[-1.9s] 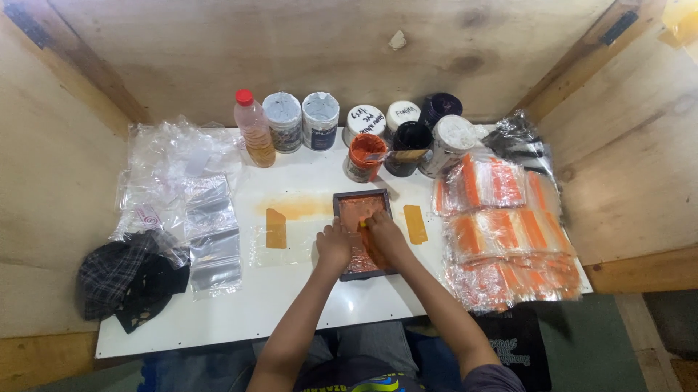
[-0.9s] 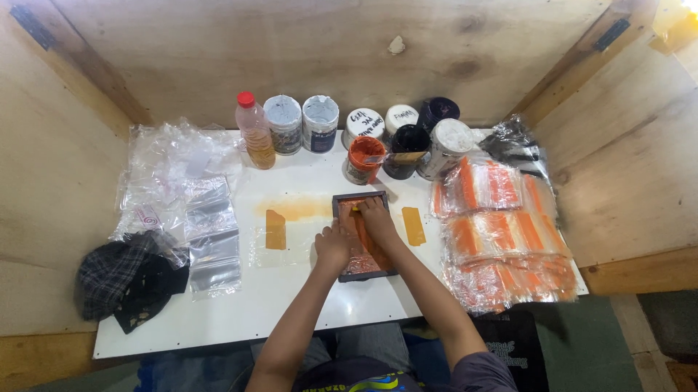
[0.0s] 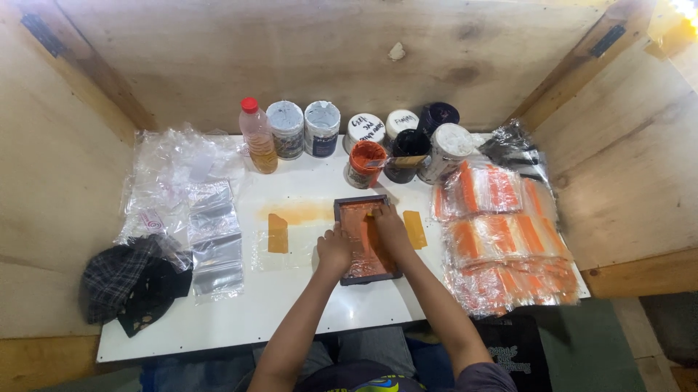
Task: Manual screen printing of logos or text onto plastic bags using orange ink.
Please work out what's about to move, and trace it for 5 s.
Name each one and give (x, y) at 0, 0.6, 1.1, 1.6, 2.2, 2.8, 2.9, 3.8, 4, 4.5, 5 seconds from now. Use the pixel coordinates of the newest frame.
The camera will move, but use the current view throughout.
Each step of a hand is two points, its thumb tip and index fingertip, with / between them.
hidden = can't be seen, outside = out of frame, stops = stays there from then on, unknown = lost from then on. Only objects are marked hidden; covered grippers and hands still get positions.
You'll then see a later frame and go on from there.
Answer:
dark-framed printing screen with orange ink: (366, 240) (366, 239) (366, 240) (367, 239) (370, 235) (401, 228) (404, 228) (346, 245) stops
small yellow squeegee: (371, 216) (364, 258) (366, 211) (362, 200) (366, 196) (404, 188) (405, 188) (341, 206) stops
left hand: (340, 258)/(344, 234) (340, 258)/(344, 233) (337, 264)/(343, 234) (341, 279)/(339, 231) (336, 256)/(331, 237) (338, 259)/(335, 239) (338, 259)/(335, 239) (307, 259)/(305, 240) (307, 258)/(305, 239) (308, 257)/(306, 238) (320, 280)/(317, 235)
right hand: (381, 234)/(374, 213) (377, 265)/(369, 258) (373, 213)/(367, 206) (381, 208)/(385, 196) (397, 240)/(399, 235) (428, 237)/(435, 233) (430, 237)/(437, 233) (370, 251)/(376, 244) (369, 251)/(373, 246) (366, 254)/(374, 244) (345, 210)/(339, 191)

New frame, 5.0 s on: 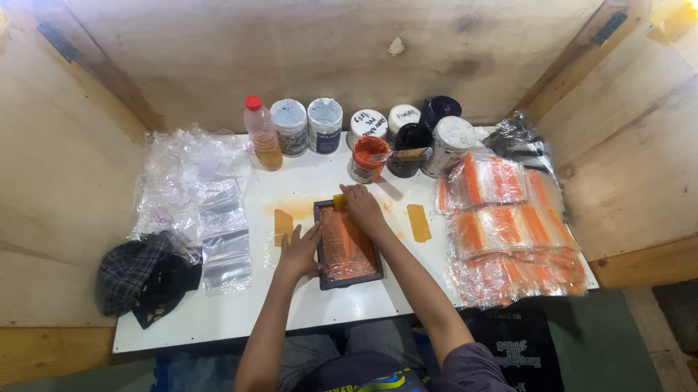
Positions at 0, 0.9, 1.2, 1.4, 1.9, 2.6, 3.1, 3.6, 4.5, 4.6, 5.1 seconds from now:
small yellow squeegee: (340, 203) (351, 262) (342, 213) (330, 210) (338, 259) (344, 210) (348, 249) (347, 216) (349, 257) (351, 255) (347, 216)
left hand: (324, 274)/(321, 230) (322, 274)/(321, 235) (323, 275)/(321, 234) (321, 275)/(320, 234) (318, 276)/(320, 235) (321, 272)/(320, 233) (319, 274)/(320, 234) (318, 263)/(321, 234) stops
right hand: (348, 205)/(342, 186) (358, 269)/(354, 264) (347, 220)/(345, 213) (335, 215)/(331, 209) (342, 265)/(337, 258) (344, 213)/(345, 209) (350, 255)/(349, 248) (350, 226)/(348, 217) (355, 263)/(350, 256) (355, 261)/(352, 255) (352, 221)/(350, 213)

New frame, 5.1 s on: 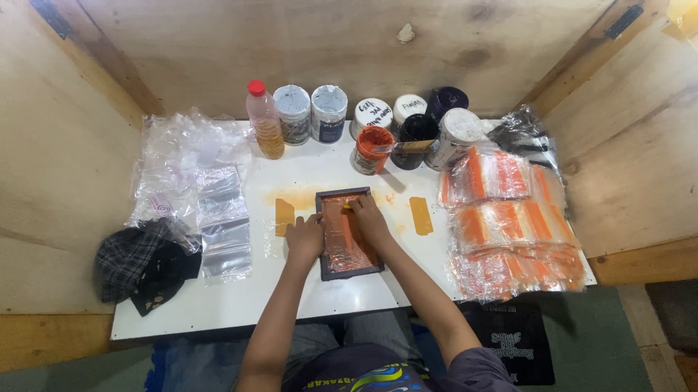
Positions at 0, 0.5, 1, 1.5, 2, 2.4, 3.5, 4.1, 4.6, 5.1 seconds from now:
small yellow squeegee: (348, 207) (351, 249) (344, 200) (343, 225) (348, 224) (343, 204) (330, 200) (341, 240) (349, 201) (351, 235)
right hand: (352, 212)/(350, 204) (355, 255)/(353, 249) (347, 203)/(344, 198) (340, 233)/(342, 227) (350, 232)/(347, 226) (343, 208)/(344, 202) (342, 204)/(333, 199) (346, 246)/(341, 241) (351, 204)/(350, 198) (355, 241)/(350, 234)

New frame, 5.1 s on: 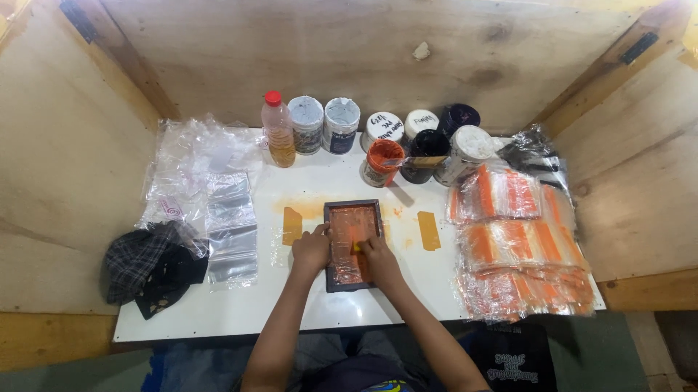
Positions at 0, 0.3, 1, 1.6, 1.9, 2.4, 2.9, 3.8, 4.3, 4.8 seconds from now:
small yellow squeegee: (358, 247) (361, 259) (352, 224) (356, 243) (339, 215) (351, 259) (355, 207) (363, 235) (344, 228) (363, 255)
left hand: (324, 261)/(331, 237) (329, 263)/(331, 237) (331, 243)/(332, 232) stops
right hand: (362, 253)/(357, 246) (363, 264)/(361, 259) (352, 230)/(352, 223) (358, 259)/(356, 245) (346, 220)/(342, 216) (355, 266)/(351, 259) (364, 210)/(360, 205) (366, 242)/(364, 236) (351, 231)/(346, 228) (365, 258)/(362, 255)

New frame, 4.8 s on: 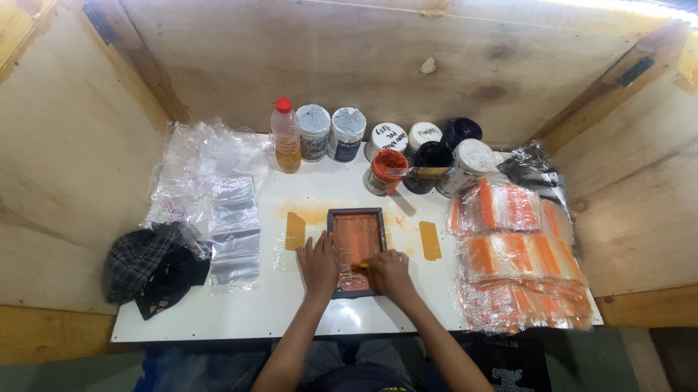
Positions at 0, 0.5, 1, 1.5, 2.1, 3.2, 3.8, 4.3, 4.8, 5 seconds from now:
small yellow squeegee: (363, 265) (356, 221) (357, 265) (346, 221) (356, 268) (359, 264) (352, 242) (359, 263) (341, 238) (346, 259)
left hand: (330, 249)/(331, 237) (329, 250)/(331, 238) (336, 253)/(331, 238) (332, 262)/(332, 241) (328, 271)/(331, 241) (323, 265)/(329, 241) (326, 269)/(333, 243) (328, 267)/(334, 242) (325, 269)/(332, 242) (323, 271)/(329, 241)
right hand: (366, 267)/(362, 264) (362, 222)/(357, 220) (360, 270)/(358, 263) (351, 222)/(349, 219) (361, 273)/(358, 266) (364, 269)/(362, 262) (353, 248)/(354, 241) (363, 268)/(361, 261) (344, 242)/(343, 235) (351, 264)/(344, 257)

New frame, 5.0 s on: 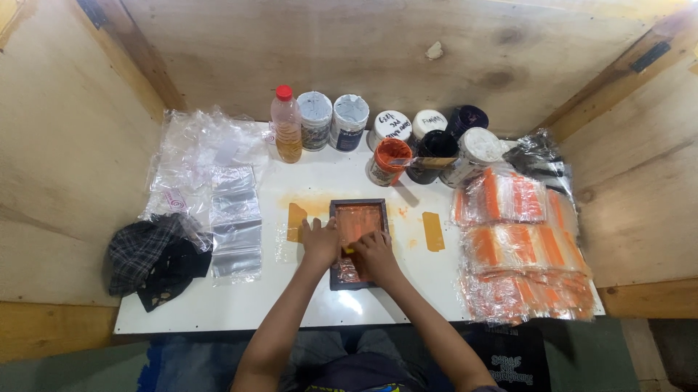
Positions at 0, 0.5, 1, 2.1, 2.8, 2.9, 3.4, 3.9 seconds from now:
small yellow squeegee: (350, 249) (366, 220) (354, 218) (350, 212) (360, 270) (362, 256) (361, 231) (363, 248)
right hand: (355, 255)/(348, 248) (370, 221)/(367, 219) (358, 218)/(357, 216) (357, 216)/(354, 213) (362, 275)/(362, 269) (365, 260)/(364, 254) (368, 236)/(363, 229) (365, 255)/(364, 246)

